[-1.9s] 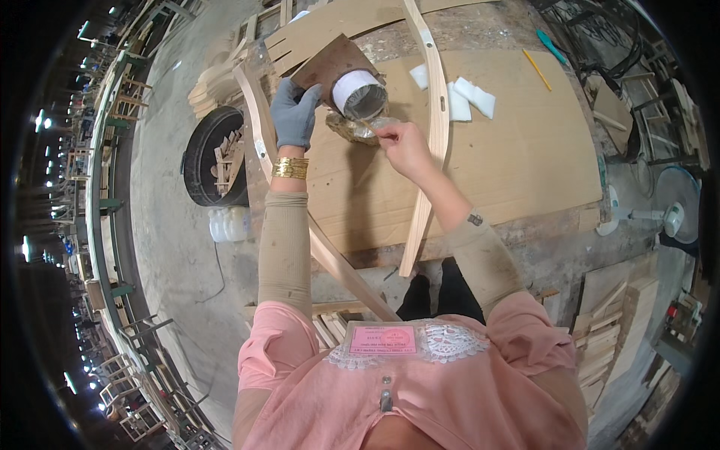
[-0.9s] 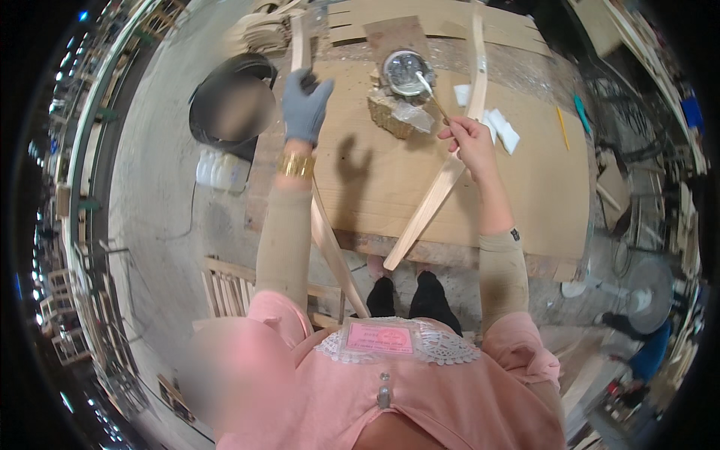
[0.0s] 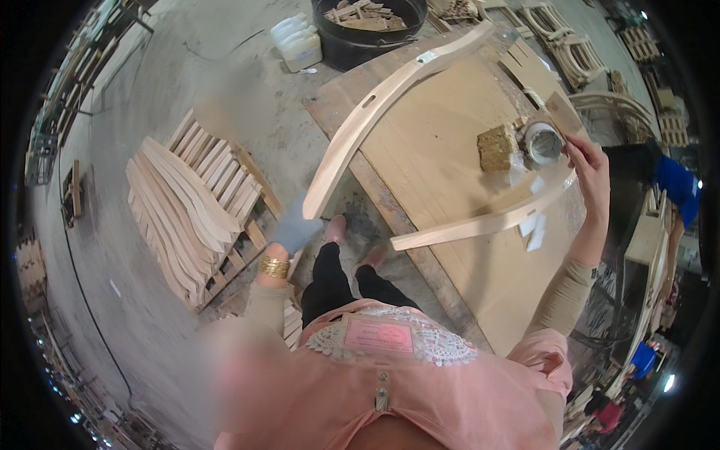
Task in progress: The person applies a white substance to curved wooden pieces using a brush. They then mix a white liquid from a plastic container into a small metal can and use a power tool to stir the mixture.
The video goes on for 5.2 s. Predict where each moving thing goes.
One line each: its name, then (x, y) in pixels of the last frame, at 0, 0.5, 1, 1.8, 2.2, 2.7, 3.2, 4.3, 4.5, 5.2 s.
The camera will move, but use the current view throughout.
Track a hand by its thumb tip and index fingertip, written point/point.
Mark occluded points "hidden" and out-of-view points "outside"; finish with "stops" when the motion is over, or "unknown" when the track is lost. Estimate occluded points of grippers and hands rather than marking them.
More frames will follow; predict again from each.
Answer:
thin brush with white tip: (559, 132) (371, 86) (356, 85) (354, 84) (349, 86) (358, 81) (357, 81) (365, 79) (381, 79) (366, 76)
curved wooden piece with slot: (367, 109) (347, 105) (340, 102) (323, 102) (313, 107) (313, 107) (310, 109) (308, 117) (311, 116) (312, 112)
left hand: (317, 220)/(309, 197) (285, 216)/(282, 194) (278, 213)/(278, 185) (282, 206)/(272, 182) (279, 207)/(272, 183) (276, 208)/(274, 182) (277, 204)/(273, 186) (279, 208)/(275, 191) (281, 208)/(277, 188) (280, 207)/(278, 180)
right hand: (569, 145)/(563, 136) (400, 65)/(397, 66) (377, 64)/(373, 68) (369, 64)/(373, 65) (360, 60)/(358, 64) (373, 52)/(374, 55) (365, 60)/(366, 63) (375, 57)/(376, 57) (397, 65)/(395, 62) (373, 46)/(376, 48)

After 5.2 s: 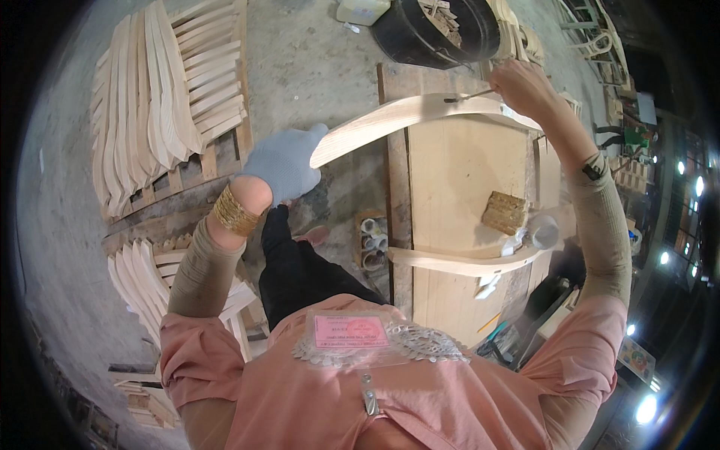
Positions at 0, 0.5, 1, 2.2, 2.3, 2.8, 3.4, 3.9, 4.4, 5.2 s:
thin brush with white tip: (472, 96) (445, 87) (486, 83) (492, 131) (497, 124) (565, 238) (534, 241) (533, 240) (527, 235) (527, 246)
curved wooden piece with slot: (446, 105) (426, 98) (444, 99) (455, 119) (447, 114) (450, 119) (511, 141) stops
left hand: (309, 166)/(319, 132) (305, 156)/(316, 128) (305, 155)/(318, 124) (305, 182)/(320, 142) (306, 183)/(317, 144) (348, 201)/(347, 168) (456, 176)/(472, 145) (554, 207)/(557, 201) (556, 208)/(558, 204) (396, 120)/(390, 96)
right hand: (501, 81)/(502, 84) (462, 80)/(465, 85) (503, 85)/(499, 82) (517, 143)/(515, 143) (525, 143)/(522, 140) (564, 265)/(567, 258) (539, 256)/(536, 253) (532, 261)/(529, 258) (522, 250)/(521, 244) (522, 257)/(517, 252)

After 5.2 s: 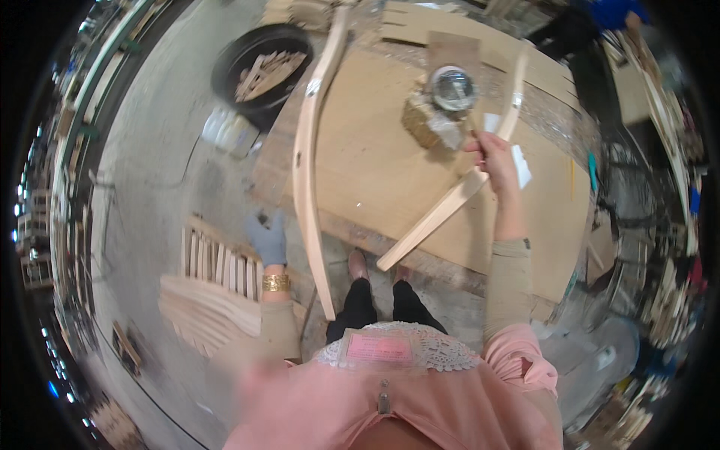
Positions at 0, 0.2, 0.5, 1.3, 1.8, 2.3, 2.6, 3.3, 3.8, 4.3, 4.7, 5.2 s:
thin brush with white tip: (469, 119) (458, 113) (335, 148) (313, 149) (307, 147) (309, 141) (374, 148) (590, 277) (594, 278) (601, 224) (588, 243) (564, 325)
curved wooden piece with slot: (304, 161) (307, 160) (326, 154) (330, 155) (328, 155) (325, 154) (332, 139) (455, 88) (551, 143) (531, 143) (550, 133) (550, 133)
curved wooden piece with slot: (477, 177) (477, 177) (477, 177) (477, 177) (477, 177) (477, 177) (477, 177) (477, 177) (477, 177) (477, 177) (483, 156) (511, 157)
left hand: (279, 210)/(264, 205) (326, 252)/(315, 243) (338, 251)/(316, 236) (339, 252)/(317, 235) (339, 251)/(318, 234) (337, 252)/(319, 236) (342, 242)/(326, 224) (433, 246)/(421, 222) (536, 228)/(526, 202) (527, 216)/(512, 204) (456, 211)/(443, 185) (497, 205)/(494, 177)
right hand: (478, 133)/(472, 134) (470, 132)/(465, 128) (361, 135)/(359, 133) (316, 137)/(318, 139) (315, 134)/(315, 135) (325, 125)/(321, 126) (390, 155)/(391, 154) (580, 289)/(576, 284) (589, 295)/(586, 291) (601, 245)/(596, 244) (587, 263)/(583, 260) (553, 339)/(551, 335)

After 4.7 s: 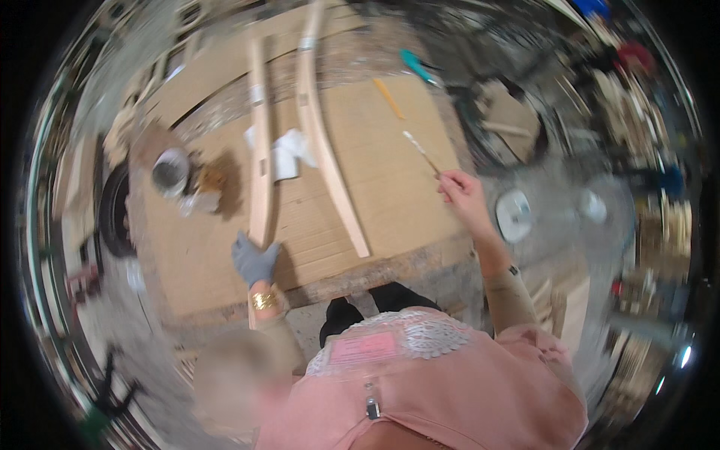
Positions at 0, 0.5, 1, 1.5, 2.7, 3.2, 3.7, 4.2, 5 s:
small metal can attached to a brown board: (168, 169) (168, 169) (168, 169) (168, 169) (168, 169) (168, 169) (168, 169) (168, 169) (165, 96)
thin brush with white tip: (424, 156) (477, 253) (517, 246) (544, 150) (544, 167) (547, 138) (361, 284) (211, 85) hidden
curved wooden piece with slot: (262, 169) (274, 152) (263, 167) stops
brown cardboard sheet with rounded corners: (510, 121) (510, 121) (510, 121) (510, 121) (549, 68) (489, 205) (279, 384) (230, 439) (146, 396)
left hand: (267, 242)/(239, 234) (293, 207)/(269, 187) (361, 93)/(347, 71) (475, 159)/(478, 144) (530, 53)/(527, 47) (453, 269)/(438, 263) (324, 417)/(310, 418) outside (159, 415)/(158, 419)
right hand: (440, 179)/(434, 179) (473, 277)/(468, 273) (506, 266)/(504, 263) (539, 153)/(534, 154) (538, 167)/(530, 165) (553, 154)/(540, 152) (395, 286)/(385, 292) (212, 123)/(217, 125) (184, 33)/(188, 37)

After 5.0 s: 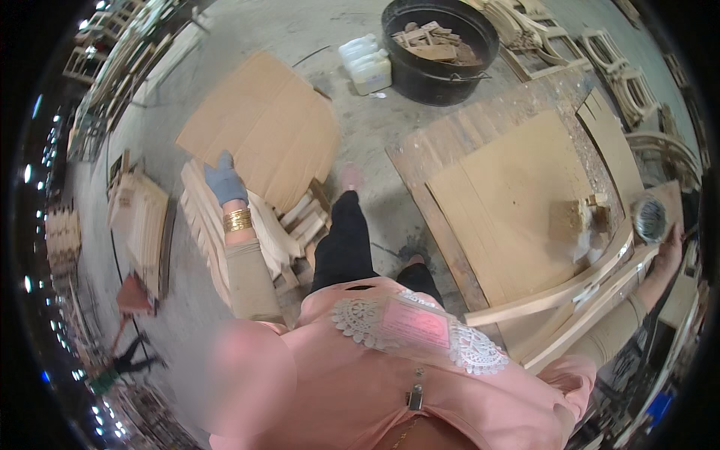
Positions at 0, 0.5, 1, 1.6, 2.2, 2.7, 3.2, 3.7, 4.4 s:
small metal can attached to a brown board: (652, 217) (471, 85) (415, 119) (413, 107) (428, 119) (434, 121) (421, 117) stops
thin brush with white tip: hidden hidden (450, 146) (434, 125) (459, 148) (458, 154) (461, 168) (462, 167) (456, 146)
brown cardboard sheet with rounded corners: (264, 127) (377, 94) (433, 127) (455, 131) (455, 131) (458, 137) (453, 134) (453, 137) (463, 133)
left hand: (233, 149)/(219, 143) (357, 85)/(357, 84) (402, 116)/(406, 115) (421, 110)/(424, 116) (431, 121)/(430, 124) (433, 122)/(433, 125) (428, 130)/(427, 131) (436, 124)/(437, 120) (449, 117)/(452, 116)
right hand: (678, 225)/(672, 216) (528, 119)/(526, 125) (433, 140)/(432, 143) (421, 127)/(419, 130) (452, 154)/(450, 154) (451, 160)/(450, 163) (450, 170)/(448, 172) (450, 167)/(449, 166) (446, 148)/(445, 150)

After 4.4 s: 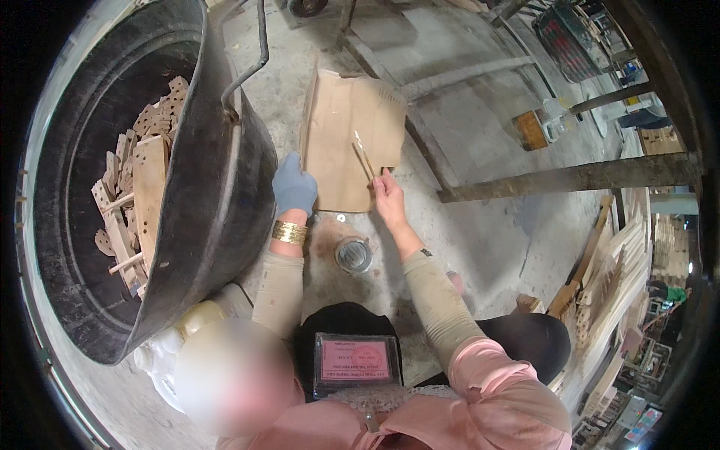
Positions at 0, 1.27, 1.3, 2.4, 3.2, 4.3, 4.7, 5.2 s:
thin brush with white tip: (366, 155) (337, 149) (337, 150) (352, 167) (365, 179) (409, 176) (404, 154) (545, 273)
brown cardboard sheet with rounded corners: (351, 137) (348, 146) (347, 147) (327, 150) (336, 156) (360, 162) (362, 164) (367, 174)
left hand: (302, 170)/(299, 164) (308, 171)/(295, 148) (308, 171)/(295, 149) (296, 186)/(277, 165) (293, 185)/(269, 162) (360, 201)/(345, 175) (349, 197)/(329, 176) (324, 177)/(303, 153)
right hand: (376, 177)/(373, 180) (359, 169)/(358, 168) (359, 168)/(358, 167) (364, 179)/(368, 186) (379, 197)/(389, 201) (419, 202)/(425, 214) (435, 181)/(451, 187) (554, 286)/(550, 282)

